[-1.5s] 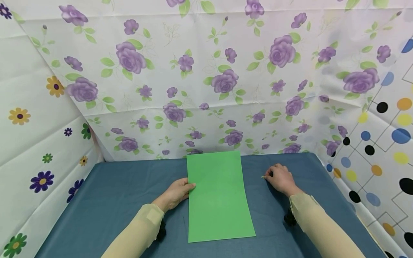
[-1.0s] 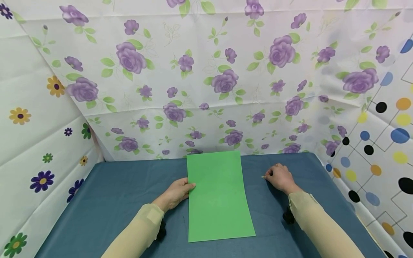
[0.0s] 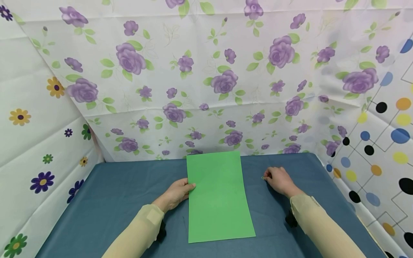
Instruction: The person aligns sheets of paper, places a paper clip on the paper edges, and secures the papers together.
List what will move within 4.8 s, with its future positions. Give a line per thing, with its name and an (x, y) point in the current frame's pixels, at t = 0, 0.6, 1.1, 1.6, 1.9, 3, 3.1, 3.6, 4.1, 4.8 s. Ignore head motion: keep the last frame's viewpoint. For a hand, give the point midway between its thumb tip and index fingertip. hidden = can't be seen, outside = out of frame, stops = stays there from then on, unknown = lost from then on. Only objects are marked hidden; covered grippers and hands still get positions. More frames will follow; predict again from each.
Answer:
small paper clip: (263, 178) (266, 172) (264, 170) (262, 172) (262, 175) (260, 167) (259, 165) (250, 151) (238, 146) (218, 146)
right hand: (261, 177) (263, 171) (261, 169) (259, 169) (260, 169) (258, 160) (257, 158) (248, 151) (236, 142) (216, 142)

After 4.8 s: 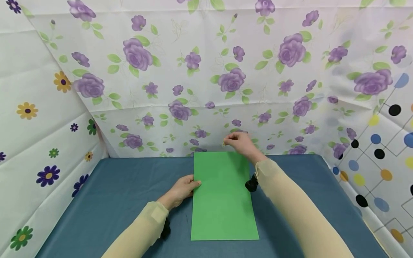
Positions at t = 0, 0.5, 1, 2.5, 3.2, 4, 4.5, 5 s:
small paper clip: (223, 145) (209, 147) (203, 149) (201, 152) stops
right hand: (221, 141) (207, 144) (200, 145) (199, 148) (199, 150) (205, 150) stops

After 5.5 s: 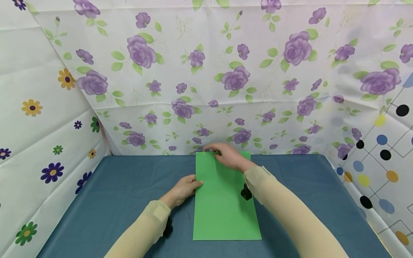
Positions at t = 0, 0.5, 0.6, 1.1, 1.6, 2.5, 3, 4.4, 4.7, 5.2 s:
right hand: (206, 151) (206, 152) (206, 152) (206, 153) (206, 153) (227, 149) (240, 153) (241, 181) stops

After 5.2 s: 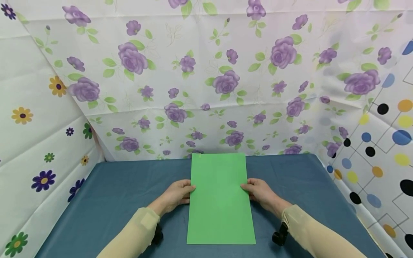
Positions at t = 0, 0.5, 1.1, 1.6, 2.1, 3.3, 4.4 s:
left hand: (195, 184) (194, 189) (193, 190) (193, 189) (193, 188) (192, 192) (192, 194)

